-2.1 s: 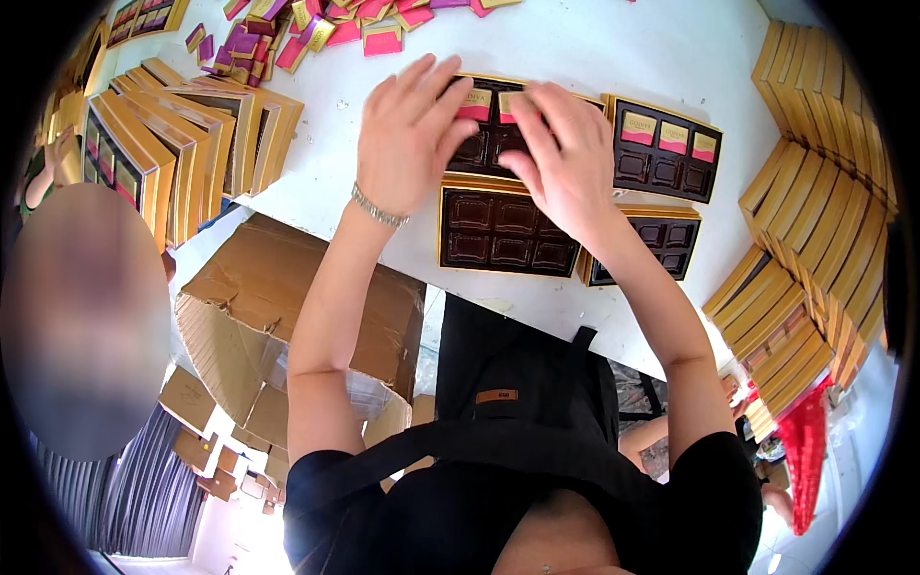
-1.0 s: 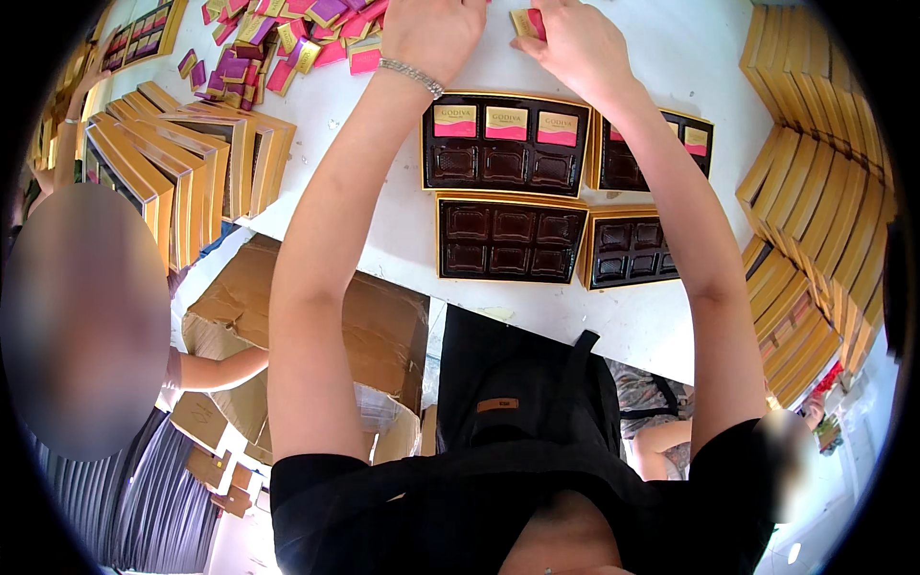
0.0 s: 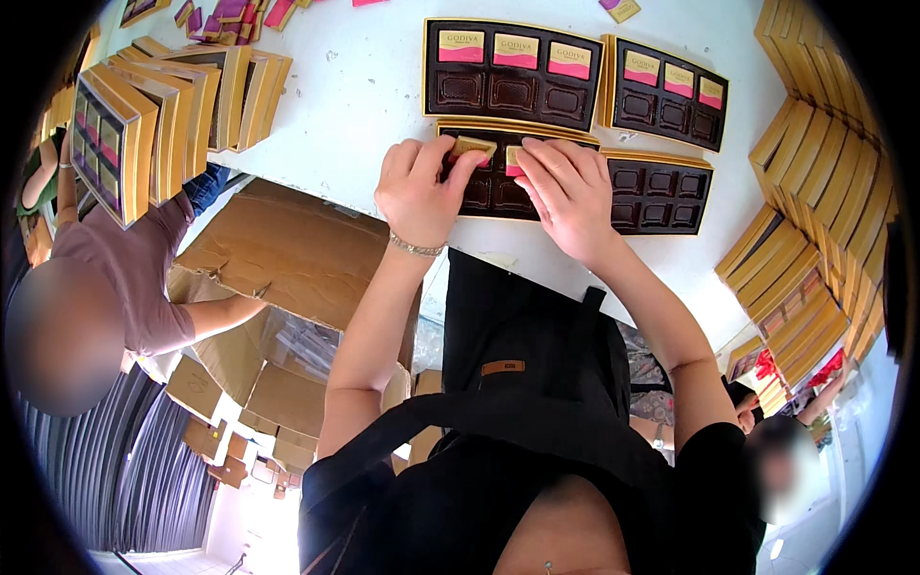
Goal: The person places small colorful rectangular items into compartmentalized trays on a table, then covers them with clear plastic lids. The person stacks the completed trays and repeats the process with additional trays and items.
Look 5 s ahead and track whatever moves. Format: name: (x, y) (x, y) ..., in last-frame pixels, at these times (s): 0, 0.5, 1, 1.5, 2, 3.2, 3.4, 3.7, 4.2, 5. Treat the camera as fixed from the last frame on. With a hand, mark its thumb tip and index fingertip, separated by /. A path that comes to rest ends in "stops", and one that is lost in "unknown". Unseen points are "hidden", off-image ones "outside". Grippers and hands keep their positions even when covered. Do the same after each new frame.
pink and gold chocolate square: hidden outside outside (699, 134) (627, 183) stops
pink and gold chocolate square: hidden hidden hidden hidden hidden hidden hidden hidden outside (659, 178)
pink and gold chocolate square: hidden hidden hidden hidden hidden outside outside outside (658, 22) (695, 187)
left hand: (467, 150)/(448, 137) (497, 184)/(456, 113) outside outside outside (544, 232)/(565, 166) (555, 239)/(567, 165) outside outside (632, 239)/(648, 171)
right hand: (522, 182)/(521, 155) (558, 135)/(568, 88) outside (697, 119)/(688, 108) (620, 176)/(622, 161) outside outside outside (718, 28)/(709, 30) (633, 219)/(671, 173)

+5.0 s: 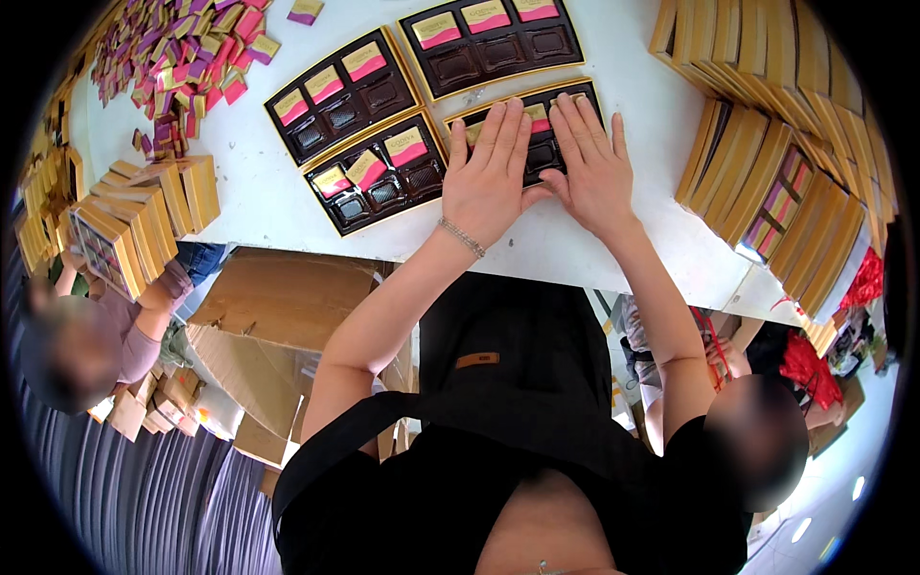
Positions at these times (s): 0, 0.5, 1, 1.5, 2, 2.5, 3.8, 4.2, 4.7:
pink and gold chocolate square: (367, 170) (373, 162) (388, 156) (380, 170) stops
purple and gold chocolate square: hidden hidden (310, 8) (309, 11) (341, 112) (357, 116) stops
purple and gold chocolate square: hidden hidden hidden hidden (274, 52) (307, 49) (321, 137) stops
left hand: (547, 194)/(525, 118) (425, 214)/(378, 166) (416, 223)/(394, 162) (347, 166)/(333, 127) (261, 68)/(270, 43) (306, 64)/(304, 47) (364, 185)/(343, 121) (318, 86)/(304, 47) outside
right hand: (539, 173)/(554, 108) (439, 223)/(410, 152) (436, 209)/(413, 148) (316, 23)/(318, 8) (365, 116)/(341, 109) (385, 135)/(365, 114) (413, 150)/(394, 103) outside outside

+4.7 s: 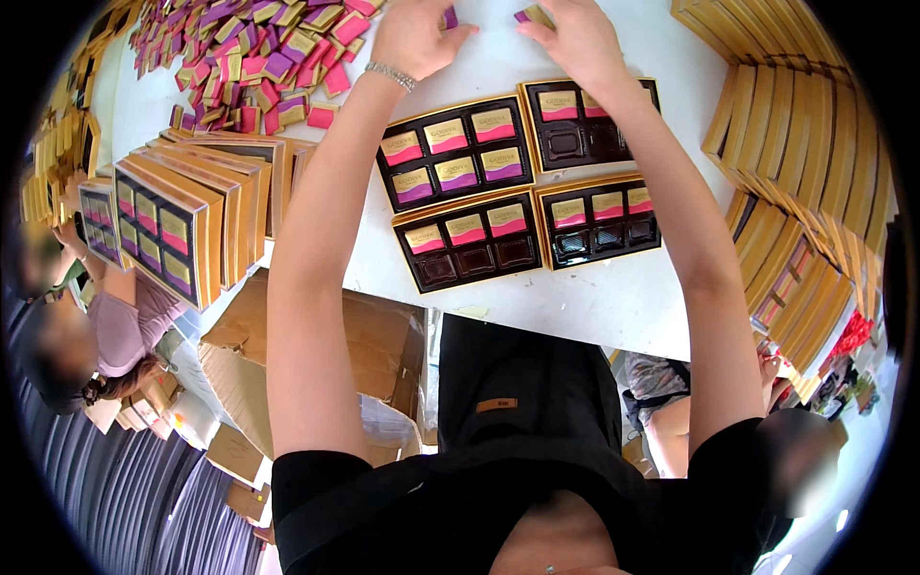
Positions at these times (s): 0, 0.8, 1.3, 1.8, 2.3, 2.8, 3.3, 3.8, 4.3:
purple and gold chocolate square: (535, 19) (601, 138) (611, 141) stops
purple and gold chocolate square: (447, 17) (560, 144) (571, 146) stops
purple and gold chocolate square: hidden hidden hidden hidden (565, 17) (602, 35) (660, 98) (637, 132) (649, 143)
purple and gold chocolate square: hidden hidden hidden outside (452, 27) (436, 42) (438, 248) (439, 262) (437, 271)
left hand: (474, 22)/outside (558, 199)/(572, 143) (553, 148)/(549, 74) (464, 12)/outside (452, 45)/(472, 10) (439, 57)/(433, 26) (427, 259)/(429, 232) (440, 277)/(440, 254) (463, 286)/(435, 240)
right hand: (533, 22)/(529, 9) (597, 179)/(590, 136) (571, 32)/(568, 8) (521, 19)/(510, 0) (572, 19)/outside (590, 23)/(571, 6) (665, 95)/(660, 77) (645, 148)/(632, 121) (594, 52)/(577, 25)

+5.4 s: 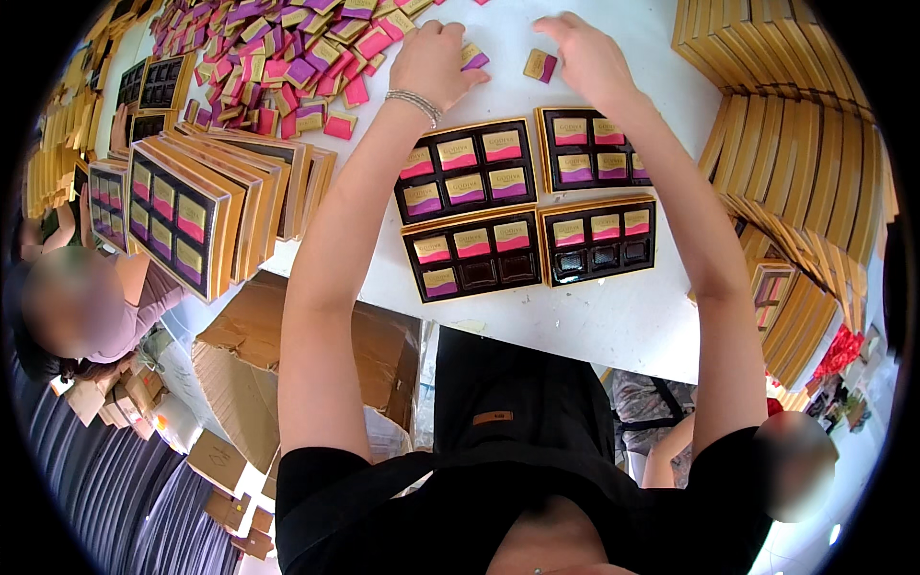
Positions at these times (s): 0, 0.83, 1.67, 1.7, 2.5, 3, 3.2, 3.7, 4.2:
purple and gold chocolate square: (540, 65) (514, 261) stops
purple and gold chocolate square: (471, 57) (480, 268) stops
purple and gold chocolate square: hidden hidden hidden hidden (366, 33) (521, 167) (581, 239) (575, 258) (570, 260)
purple and gold chocolate square: hidden hidden hidden hidden outside (625, 127) (634, 242) (605, 250) hidden
left hand: (474, 55)/(461, 33) (476, 298)/(483, 265) (414, 188)/(403, 144) (384, 144)/(367, 100) (394, 36)/(359, 26) (411, 27)/(393, 17) (566, 241)/(575, 216) (572, 265)/(587, 244) (629, 292)/(640, 246)
right hand: (545, 43)/(538, 31) (522, 286)/(514, 261) (350, 30)/(334, 16) (348, 31)/(329, 19) outside (636, 124)/(636, 113) (640, 244)/(644, 227) (609, 251)/(615, 234) (643, 252)/(649, 236)

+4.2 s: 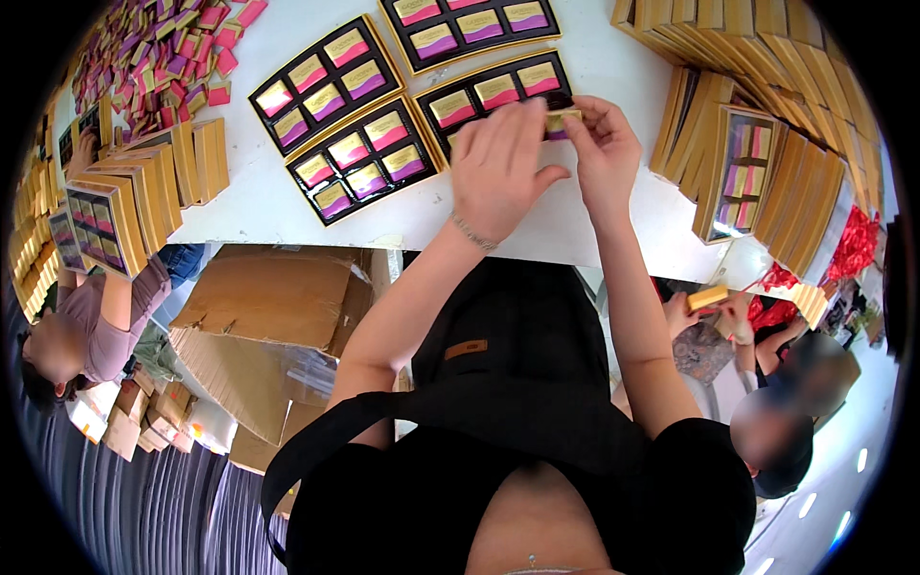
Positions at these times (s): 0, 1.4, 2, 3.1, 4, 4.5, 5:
purple and gold chocolate square: (562, 121) hidden hidden hidden hidden hidden (577, 179)
gold six-compartment tray: (499, 111) (505, 100) (546, 153) stops
clear plastic lid: hidden hidden hidden hidden (286, 343) (392, 361) (551, 364)
clear plastic lid: hidden hidden hidden hidden (308, 388) (272, 509) hidden
clear plastic lid: hidden hidden hidden hidden (269, 369) (172, 444) hidden
left hand: (556, 169)/(541, 106) (514, 151)/(516, 115) (457, 261)/(448, 232) (337, 290)/(331, 292) (267, 388)/(278, 373) (231, 483)/(209, 446) outside
right hand: (564, 119)/(567, 100) (548, 95)/(567, 52) (621, 123)/(649, 89) (307, 342)/(297, 346) (295, 327)/(276, 319) (396, 323)/(367, 254) (588, 414)/(566, 319)

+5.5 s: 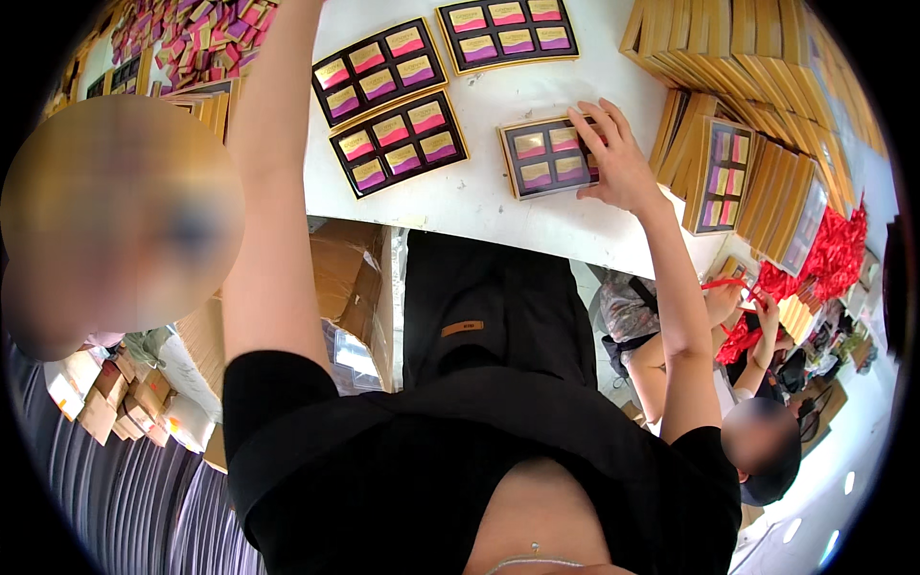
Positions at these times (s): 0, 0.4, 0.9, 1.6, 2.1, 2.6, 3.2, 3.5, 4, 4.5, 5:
purple and gold chocolate square: (377, 86) (377, 86) (377, 86) (377, 86) (377, 86) (377, 86) (377, 86) (377, 86) (377, 86) (377, 86) (367, 105)
purple and gold chocolate square: (342, 102) (342, 102) (342, 102) (342, 102) (342, 102) (342, 102) (342, 102) (342, 102) (342, 102) (342, 102) (327, 123)
gold six-compartment tray: (398, 144) (398, 144) (398, 144) (405, 169) (385, 176) (419, 165) (407, 170) stops
gold six-compartment tray: (375, 72) (375, 72) (375, 72) (375, 72) (375, 72) (375, 72) (375, 72) (375, 72) (375, 72) (358, 83) (350, 93)
clear plastic lid: hidden hidden hidden outside (397, 170) (421, 165) (407, 170) stops
clear plastic lid: hidden hidden hidden hidden hidden hidden outside outside (341, 114) (361, 82) (353, 93)
left hand: outside (518, 202)/(499, 126) (534, 201)/(507, 137) (437, 222)/(370, 160) (372, 228)/(363, 178) (388, 213)/(341, 146) (337, 127)/(270, 75) (348, 151)/(278, 69) (316, 135)/(310, 101) (349, 138)/(275, 80) (362, 156)/(287, 83)
right hand: (586, 191)/(568, 113) (571, 189)/(544, 118) (576, 198)/(556, 119) outside (460, 225)/(395, 152) (452, 198)/(392, 150) outside outside (415, 137)/(324, 80) (411, 101)/(337, 56) (401, 114)/(328, 65)

